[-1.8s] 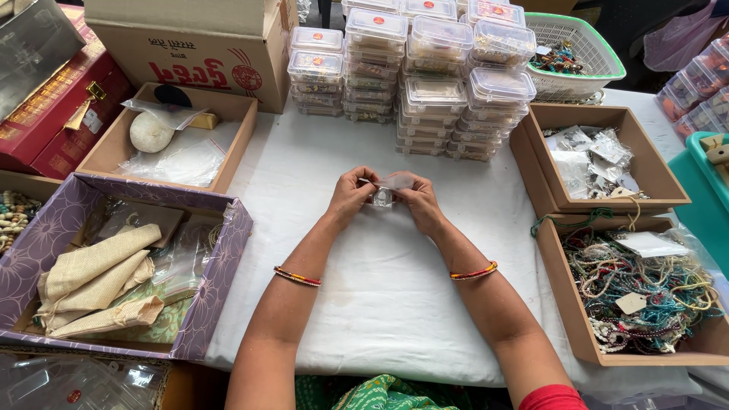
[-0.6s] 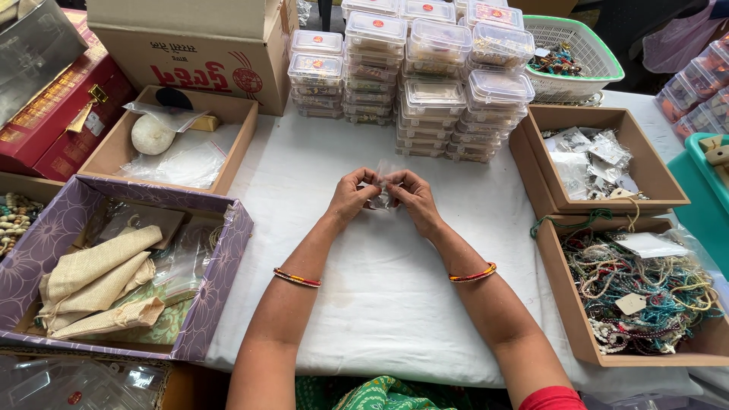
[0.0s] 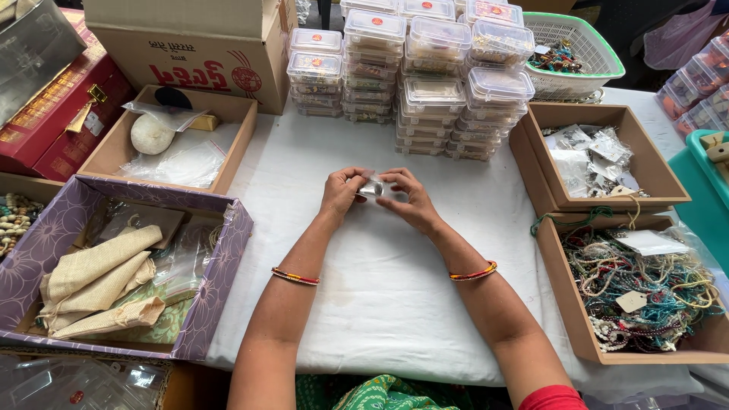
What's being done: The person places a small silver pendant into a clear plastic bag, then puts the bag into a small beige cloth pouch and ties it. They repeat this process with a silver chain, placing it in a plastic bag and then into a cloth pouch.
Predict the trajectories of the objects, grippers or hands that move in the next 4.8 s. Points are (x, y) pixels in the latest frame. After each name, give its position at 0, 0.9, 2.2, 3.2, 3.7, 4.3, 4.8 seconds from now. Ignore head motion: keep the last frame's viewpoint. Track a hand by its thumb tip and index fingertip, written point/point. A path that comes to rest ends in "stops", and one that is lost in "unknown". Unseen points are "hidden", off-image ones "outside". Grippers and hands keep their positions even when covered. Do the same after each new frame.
small clear plastic bag with silver pendant: (372, 188) (381, 188) (392, 188) (381, 179) (383, 178) (388, 184) (382, 170)
left hand: (364, 176)/(373, 176) (382, 181)/(382, 174) (382, 182)/(378, 181) (379, 186)/(379, 170) (379, 182)/(368, 162) (384, 196)/(378, 158) (376, 187)/(376, 158)
right hand: (377, 201)/(377, 181) (391, 180)/(387, 180) (403, 169)/(397, 178) (387, 188)/(386, 166) (386, 188)/(393, 165) (401, 170)/(409, 157) (387, 182)/(397, 158)

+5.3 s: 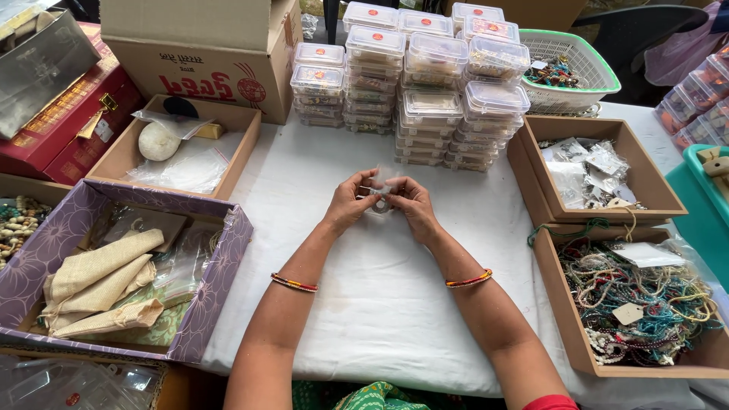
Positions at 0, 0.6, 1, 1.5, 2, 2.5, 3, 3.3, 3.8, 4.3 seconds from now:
small clear plastic bag with silver pendant: (382, 196) (373, 199) (384, 190) (381, 192) (388, 196) (391, 194) (394, 195) (397, 191) (382, 191) (386, 200)
beige cloth drawstring pouch: (115, 319) (115, 319) (115, 319) (115, 319) (115, 319) (116, 326) (274, 161) (348, 120) (354, 176) (359, 176)
left hand: (380, 194)/(378, 169) (369, 189)/(376, 186) (381, 191)/(381, 188) (380, 200)/(375, 173) (268, 162)/(262, 157) (137, 309)/(135, 288) (266, 144)/(263, 148) (358, 150)/(360, 141) (367, 192)/(374, 180) (371, 197)/(383, 182)
right hand: (388, 194)/(388, 186) (372, 217)/(374, 191) (386, 194)/(387, 181) (389, 185)/(387, 181) (394, 186)/(393, 187) (397, 185)/(395, 186) (401, 186)/(399, 186) (404, 182)/(402, 182) (393, 189)/(394, 189) (395, 192)/(397, 196)

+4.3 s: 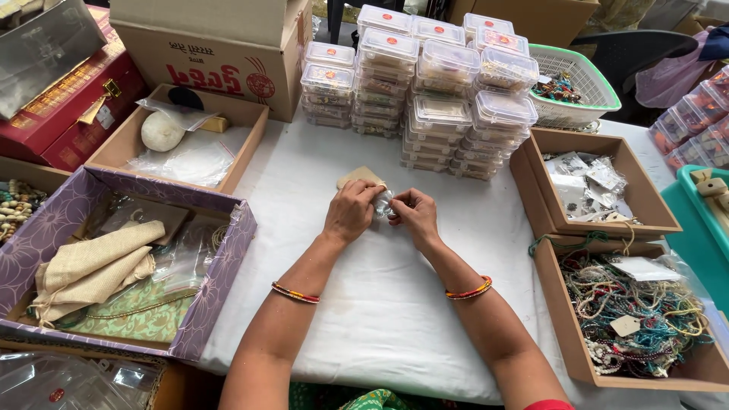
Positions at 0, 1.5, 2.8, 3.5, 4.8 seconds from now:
beige cloth drawstring pouch: (360, 181) (374, 170) (371, 178) (374, 179) (390, 191)
left hand: (368, 201)/(381, 187) (376, 203)/(375, 200) (379, 190)/(359, 166) (376, 192)/(366, 172) (382, 202)/(384, 184)
right hand: (392, 198)/(394, 202) (396, 197)/(405, 188) (381, 201)/(394, 189) (387, 197)/(394, 185) (398, 199)/(400, 193)

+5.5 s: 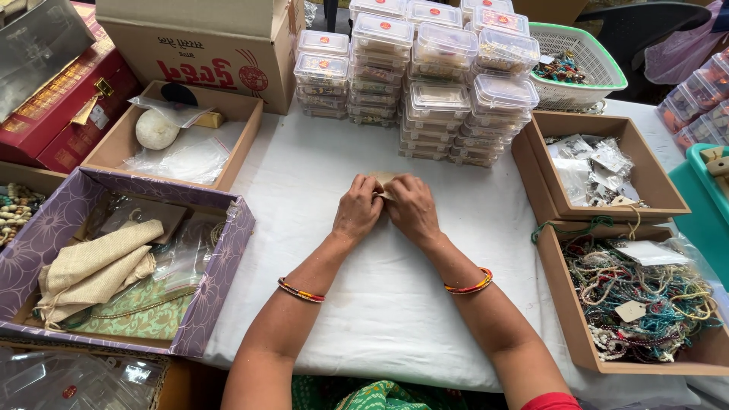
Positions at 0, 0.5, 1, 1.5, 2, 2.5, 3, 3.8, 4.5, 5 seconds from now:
left hand: (378, 196)/(377, 190) (376, 198)/(376, 194) (382, 207)/(381, 201) (383, 208)/(380, 204) (382, 212)/(382, 203) (385, 210)/(383, 205) (383, 201)/(377, 185) (361, 191)/(363, 196) (376, 200)/(373, 196) (380, 204)/(379, 200)
right hand: (388, 202)/(388, 187) (388, 205)/(387, 193) (392, 201)/(394, 188) (387, 200)/(397, 185) (393, 201)/(390, 191) (394, 201)/(398, 185) (397, 194)/(394, 185) (402, 198)/(395, 198) (384, 214)/(384, 206) (395, 189)/(399, 186)

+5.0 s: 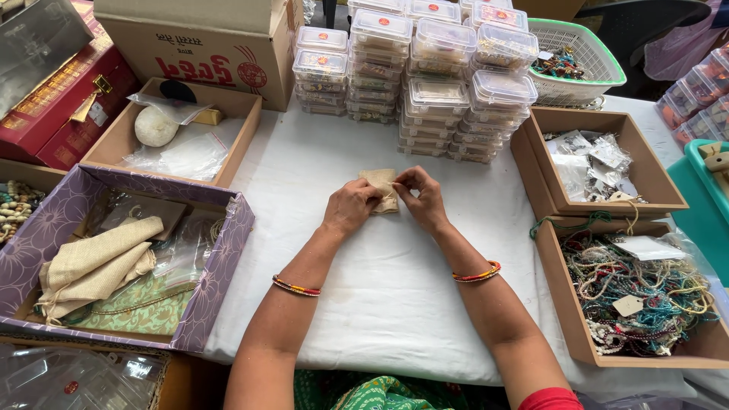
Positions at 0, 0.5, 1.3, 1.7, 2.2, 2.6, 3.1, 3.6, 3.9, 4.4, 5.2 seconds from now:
left hand: (378, 200)/(377, 197) (377, 200)/(376, 192) (372, 200)/(365, 195) (368, 202)/(362, 195) (375, 216)/(372, 198) (371, 198)/(366, 194) (374, 196)/(373, 194) (374, 198)/(376, 195) (375, 197)/(372, 194) (377, 189)/(371, 187) (381, 195)/(376, 187)
right hand: (392, 186)/(396, 182) (384, 205)/(381, 200) (383, 205)/(385, 201) (389, 200)/(390, 196) (385, 208)/(388, 200) (382, 205)/(388, 197) (385, 206)/(383, 200) (382, 206)/(381, 199) (386, 201)/(386, 196) (385, 194)/(387, 186) (385, 198)/(388, 183)

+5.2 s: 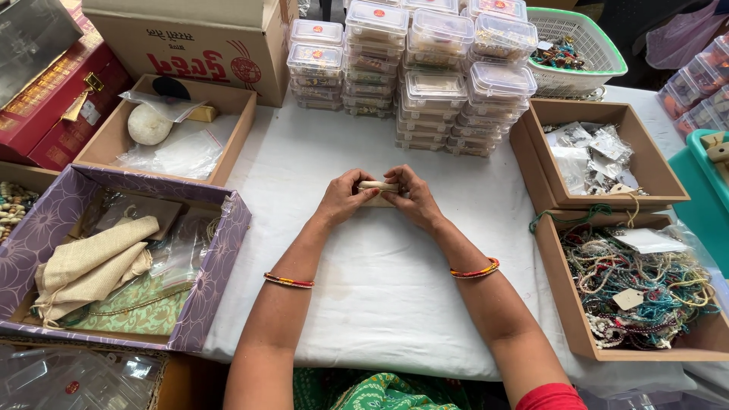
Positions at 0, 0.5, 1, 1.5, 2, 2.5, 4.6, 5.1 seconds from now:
left hand: (379, 190)/(374, 182) (377, 183)/(375, 177) (365, 172)/(363, 166) (377, 180)/(377, 178) (373, 176)/(369, 159) (373, 182)/(371, 169) unknown

